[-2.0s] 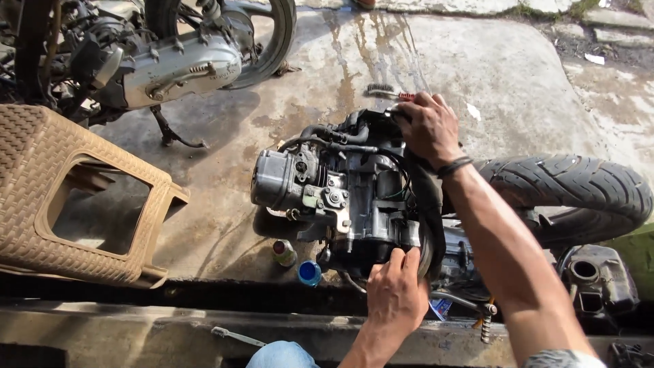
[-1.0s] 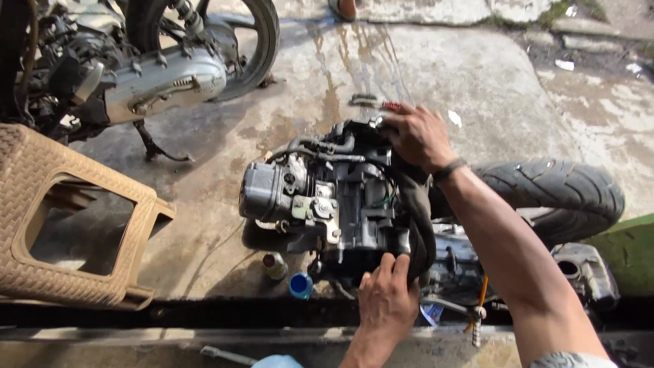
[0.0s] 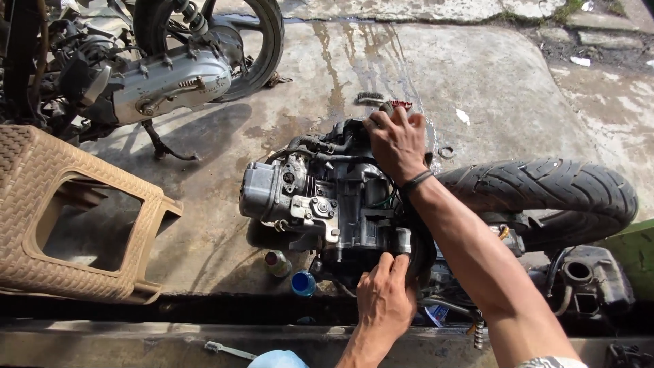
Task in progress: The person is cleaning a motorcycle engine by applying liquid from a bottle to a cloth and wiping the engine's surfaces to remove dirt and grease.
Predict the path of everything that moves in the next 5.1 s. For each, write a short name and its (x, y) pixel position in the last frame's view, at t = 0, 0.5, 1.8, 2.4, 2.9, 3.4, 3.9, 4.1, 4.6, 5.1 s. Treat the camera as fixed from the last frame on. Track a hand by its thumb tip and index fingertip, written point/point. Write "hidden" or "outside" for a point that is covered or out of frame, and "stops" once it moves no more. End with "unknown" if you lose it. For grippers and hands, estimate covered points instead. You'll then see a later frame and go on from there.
dark gray cloth: (417, 227) (421, 221) (419, 207) (417, 214) (417, 208) (416, 211) (421, 221) (421, 228) (454, 302) (456, 325)
left hand: (402, 281)/(406, 261) (416, 276)/(409, 258) (416, 276)/(407, 264) (417, 270)/(408, 261) (426, 272)/(409, 263) (415, 271)/(409, 262) (417, 274)/(409, 263) (418, 275)/(408, 260) (441, 336)/(432, 313) outside/(435, 338)
right hand: (379, 131)/(366, 122) (380, 124)/(383, 117) (424, 111)/(429, 118) (379, 129)/(382, 121) (396, 108)/(401, 106) (375, 121)/(374, 115) (375, 124)/(379, 115) (386, 154)/(382, 146) (500, 289)/(487, 272) outside/(451, 324)

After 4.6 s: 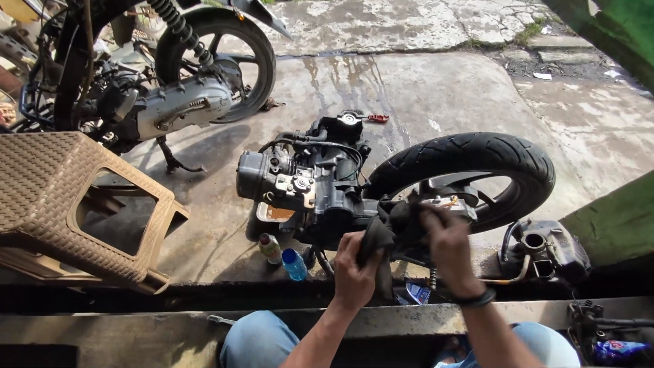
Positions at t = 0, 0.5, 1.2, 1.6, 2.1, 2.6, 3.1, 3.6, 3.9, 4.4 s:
dark gray cloth: (391, 227) (394, 244) (403, 238) (399, 239) (397, 237) (382, 245) (388, 247) (335, 258) (276, 253) (257, 195)
left hand: (380, 248)/(375, 235) (395, 293)/(382, 260) (392, 282)/(388, 273) (398, 286)/(392, 270) (396, 274)/(396, 266) (387, 273)/(382, 277) (397, 278)/(399, 268) (363, 286)/(350, 257) (253, 244)/(239, 235) (251, 191)/(249, 182)
right hand: (424, 215)/(417, 206) (400, 271)/(390, 243) (411, 259)/(402, 245) (409, 253)/(412, 250) (404, 260)/(402, 243) (399, 259)/(400, 252) (423, 247)/(424, 242) (357, 256)/(351, 253) (299, 228)/(300, 222) (314, 207)/(309, 194)

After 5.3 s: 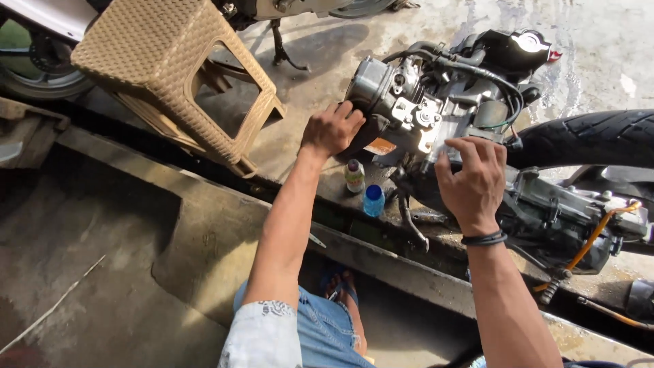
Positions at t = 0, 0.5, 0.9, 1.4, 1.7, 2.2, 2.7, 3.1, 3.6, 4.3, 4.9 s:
dark gray cloth: (360, 133) (312, 89) (344, 97) (302, 142) (328, 97) (304, 145) (319, 122) (340, 100) (324, 120) (309, 145) (342, 98)
left hand: (365, 117)/(352, 120) (324, 61)/(303, 57) (365, 108)/(363, 96) (341, 133)/(338, 135) (346, 107)/(348, 98) (338, 138)/(337, 136) (351, 125)/(354, 125) (357, 112)/(360, 102) (325, 106)/(322, 102) (320, 134)/(320, 124) (363, 108)/(366, 101)

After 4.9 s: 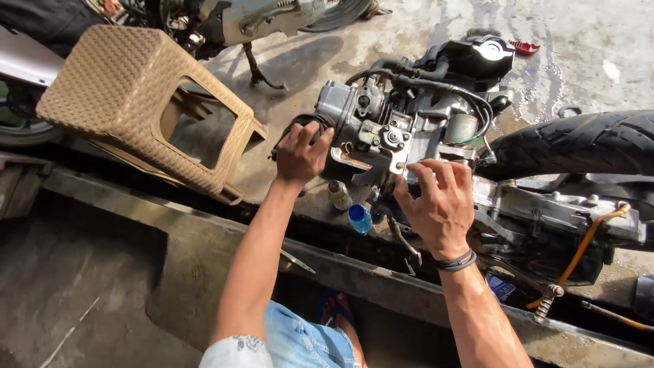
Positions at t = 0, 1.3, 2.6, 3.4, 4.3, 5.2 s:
dark gray cloth: (305, 129) (292, 156) (349, 166) (312, 162) (376, 213) (463, 250)
left hand: (328, 137)/(330, 130) (353, 127)/(352, 120) (341, 148)/(340, 140) (295, 142)/(289, 137) (333, 191)/(341, 195) (407, 220)/(399, 194)
right hand: (402, 176)/(411, 167) (407, 176)/(418, 168) (406, 179)/(413, 172) (399, 177)/(411, 169) (403, 287)/(404, 243) (586, 291)/(584, 280)

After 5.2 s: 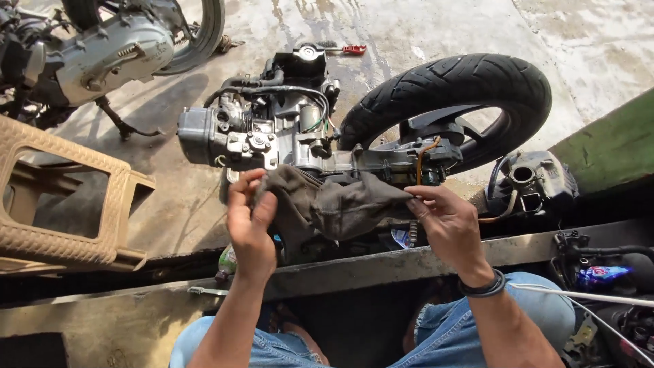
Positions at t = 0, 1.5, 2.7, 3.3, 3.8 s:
dark gray cloth: (332, 206) outside (433, 93) stops
left hand: (265, 194)/(255, 177) outside (275, 178)/(269, 160) (245, 177)/(237, 167) (234, 188)/(229, 176)
right hand: (410, 198)/(406, 191) outside (476, 133)/(483, 99) (464, 149)/(473, 126) (449, 160)/(454, 142)

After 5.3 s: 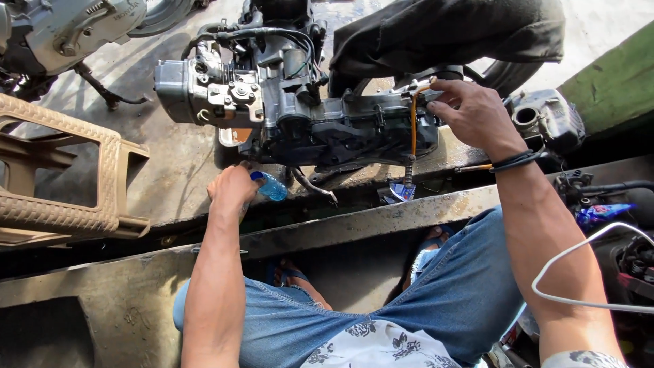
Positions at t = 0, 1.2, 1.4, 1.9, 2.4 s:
clear bottle with green label: (245, 174) (221, 216) (212, 230) (210, 215) (220, 192)
left hand: (263, 180)/(250, 167) (202, 215)/(194, 197) (178, 228)/(179, 208) (191, 223)/(190, 206) (235, 198)/(241, 194)
right hand: (431, 103)/(431, 86) (351, 126)/(344, 111) (296, 151)/(290, 138) (234, 193)/(233, 186) (238, 171)/(232, 164)

